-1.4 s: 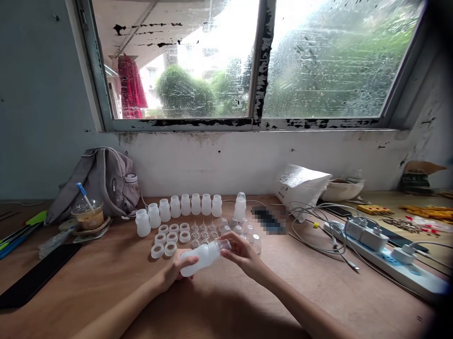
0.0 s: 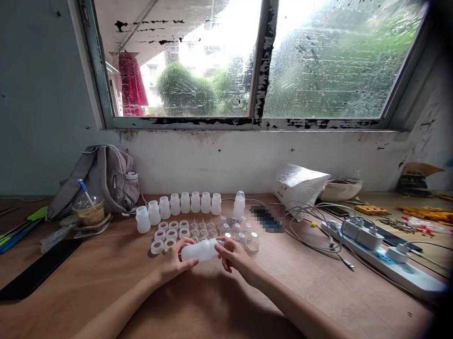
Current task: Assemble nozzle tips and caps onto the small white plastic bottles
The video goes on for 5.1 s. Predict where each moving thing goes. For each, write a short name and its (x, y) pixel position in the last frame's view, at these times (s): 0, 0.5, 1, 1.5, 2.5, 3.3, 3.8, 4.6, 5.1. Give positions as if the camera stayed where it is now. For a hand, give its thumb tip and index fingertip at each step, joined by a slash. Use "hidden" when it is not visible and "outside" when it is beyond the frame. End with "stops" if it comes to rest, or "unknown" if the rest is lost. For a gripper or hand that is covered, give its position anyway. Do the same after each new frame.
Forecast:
white plastic bottle: (195, 252) (200, 256) (200, 256) (191, 253) (188, 238) (192, 225) (225, 199) (224, 205) (223, 206)
white screw ring: (212, 248) (216, 251) (217, 254) (211, 247) (216, 245) (207, 262) stops
clear nozzle tip: (219, 245) (219, 245) (219, 245) (219, 245) (223, 243) (207, 258) stops
left hand: (197, 260)/(195, 246) (199, 265)/(198, 249) (200, 263)/(198, 252) (188, 237)/(192, 254) (180, 232)/(186, 234) (187, 239)/(183, 227) (188, 241)/(188, 234) (189, 245)/(191, 241) (188, 241)/(193, 243)
right hand: (217, 244)/(214, 241) (219, 246)/(220, 250) (220, 247)/(221, 254) (218, 253)/(215, 237) (224, 238)/(225, 242) (206, 212)/(206, 216) (231, 190)/(229, 193) (230, 199)/(227, 200) (224, 197)/(222, 196)

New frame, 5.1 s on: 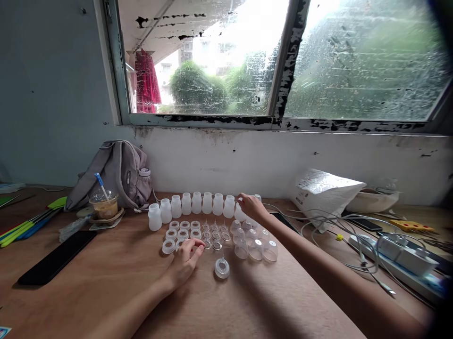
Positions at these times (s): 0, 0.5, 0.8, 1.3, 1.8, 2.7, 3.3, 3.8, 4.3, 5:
white plastic bottle: (256, 214) (256, 214) (256, 214) (256, 214) (256, 214) (256, 214) (255, 214) (257, 200) (208, 270) (198, 285)
white screw ring: (222, 269) (212, 263) (202, 254) (198, 250) stops
white screw ring: (257, 203) (257, 203) (257, 203) (257, 203) (257, 203) (257, 203) (257, 204) (262, 190) (215, 247) (215, 264)
clear nozzle tip: (222, 266) (214, 262) (206, 253) (213, 247) (227, 239) (229, 245) stops
clear nozzle tip: (258, 198) (258, 198) (258, 198) (258, 198) (258, 198) (258, 198) (258, 199) (265, 185) (219, 239) (223, 256)
clear dome cap: (258, 198) (258, 198) (258, 198) (258, 198) (258, 198) (258, 198) (258, 200) (265, 186) (219, 238) (241, 228)
left hand: (202, 246)/(207, 248) (209, 273)/(213, 254) (205, 261)/(206, 248) (201, 257)/(202, 243) (198, 253)/(197, 243) (196, 250)/(197, 238) (201, 257)/(202, 236) (200, 248)/(200, 229) unknown
right hand: (239, 201)/(237, 200) (216, 265)/(214, 260) (210, 257)/(206, 254) (215, 252)/(206, 246) (228, 238)/(226, 233) (230, 222)/(229, 223) (257, 207)/(259, 196) (258, 192)/(264, 181) (216, 252)/(215, 234) (240, 238)/(234, 225)

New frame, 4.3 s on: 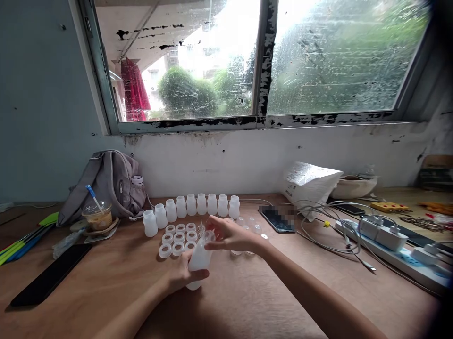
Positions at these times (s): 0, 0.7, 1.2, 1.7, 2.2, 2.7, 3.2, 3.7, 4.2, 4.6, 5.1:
white plastic bottle: (197, 266) (191, 282) (190, 268) (197, 260) (203, 267) (205, 273) (199, 288) (203, 271) (204, 277) (206, 267) (203, 275)
white screw ring: (205, 245) (208, 261) (201, 246) (203, 243) (217, 262) (219, 266) (218, 270) (218, 258) stops
clear nozzle tip: (208, 236) (214, 253) (204, 238) (204, 237) (213, 248) (225, 263) (225, 266) (224, 253) (227, 254) (228, 255) (228, 250)
clear dome cap: (209, 235) (228, 224) (244, 265) (243, 262) (241, 256) stops
right hand: (207, 249)/(206, 233) (229, 234)/(224, 222) (247, 271)/(240, 256) (222, 255)/(222, 249) (212, 270)/(213, 262) (214, 271)/(217, 266) (220, 287)/(210, 262) (224, 251)/(227, 254) (228, 248)/(231, 253) (224, 252)/(224, 252) (228, 260)/(222, 252)

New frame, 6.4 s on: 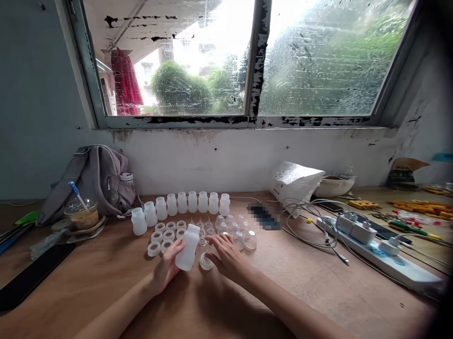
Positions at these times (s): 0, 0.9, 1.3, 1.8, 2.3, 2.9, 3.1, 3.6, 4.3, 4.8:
white plastic bottle: (188, 248) (241, 195) (236, 207) stops
white screw ring: (207, 261) (205, 261) (205, 261) (205, 261) (206, 262) (201, 257) (203, 258) (208, 268) (141, 240) (139, 242)
clear nozzle tip: (207, 256) (205, 258) (205, 258) (205, 258) (207, 258) (203, 254) (207, 255) (213, 267) (203, 255) (192, 249)
left hand: (186, 242)/(192, 237) (191, 249)/(192, 242) (191, 251)/(192, 245) (196, 263)/(200, 257) (211, 270)/(208, 254) (205, 263)/(206, 246) (208, 266)/(209, 248) (210, 277)/(212, 255) (150, 240)/(143, 243) (145, 241)/(144, 237)
right hand: (208, 253)/(204, 243) (244, 192)/(246, 190) (238, 202)/(238, 199) (225, 228)/(224, 228) (238, 219)/(240, 210) (251, 215)/(251, 211) (230, 241)/(227, 238) (218, 271)/(214, 267) (207, 259)/(203, 251) (201, 253)/(196, 246)

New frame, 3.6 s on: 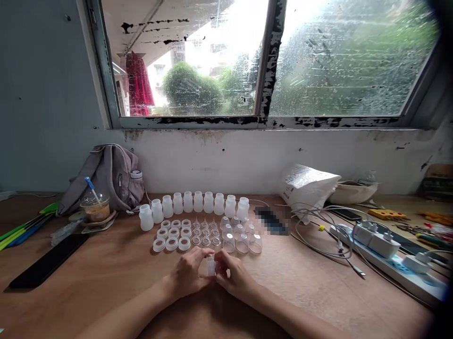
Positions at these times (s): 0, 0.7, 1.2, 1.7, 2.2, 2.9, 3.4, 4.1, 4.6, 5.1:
white screw ring: (184, 244) (184, 244) (184, 244) (184, 244) (184, 244) (202, 244) (209, 268) (210, 258) (215, 249) (214, 253)
white screw ring: (210, 266) (147, 235) stops
clear nozzle tip: (216, 241) (216, 241) (216, 241) (216, 241) (216, 241) (216, 241) (216, 241) (211, 253) (215, 247) (216, 251)
clear nozzle tip: (215, 266) (206, 254) (195, 247) stops
left hand: (212, 276)/(215, 255) (156, 236)/(150, 238) (151, 236)/(151, 232) (192, 231)/(195, 232) (193, 244)/(189, 241) (201, 251)/(202, 240) (214, 281)/(214, 262) (209, 245)/(208, 252) (210, 250)/(212, 250) (210, 261)/(213, 254)
right hand: (221, 271)/(216, 267) (210, 258)/(206, 250) (204, 252)/(200, 245) (244, 229)/(240, 227) (224, 235)/(221, 231) (214, 257)/(211, 258) (225, 253)/(217, 253) (223, 263)/(213, 249) (221, 252)/(221, 250) (221, 252)/(221, 249)

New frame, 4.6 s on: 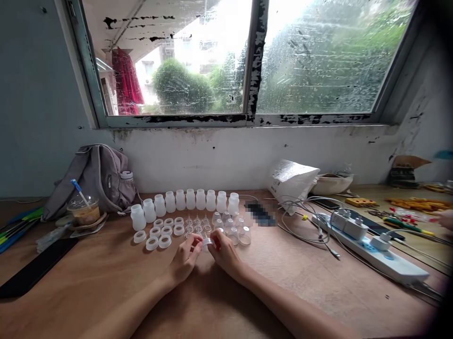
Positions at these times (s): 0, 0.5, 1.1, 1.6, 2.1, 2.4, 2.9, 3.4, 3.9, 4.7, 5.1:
white plastic bottle: (138, 218) (138, 218) (138, 218) (138, 218) (135, 213) (137, 214) (189, 231) (189, 234) (194, 238) stops
white screw ring: (206, 243) (206, 247) (202, 246) (197, 245) (200, 239) (200, 237) (203, 232) (202, 234) (205, 238) (207, 241) (209, 240)
left hand: (201, 244)/(203, 244) (201, 255)/(204, 248) (197, 250)/(199, 248) (194, 243)/(198, 240) (146, 209)/(133, 203) (144, 216)/(132, 212) (183, 235)/(187, 222) (185, 237)/(191, 226) (187, 240)/(194, 229) (189, 243)/(197, 231) (191, 245)/(198, 231)
right hand: (212, 246)/(212, 244) (212, 246)/(211, 242) (209, 251)/(203, 242) (205, 246)/(204, 245) (210, 240)/(210, 241) (210, 239)/(210, 241) (214, 235)/(214, 237) (213, 236)/(213, 238) (214, 233)/(217, 245) (214, 234)/(219, 250) (207, 251)/(207, 231)

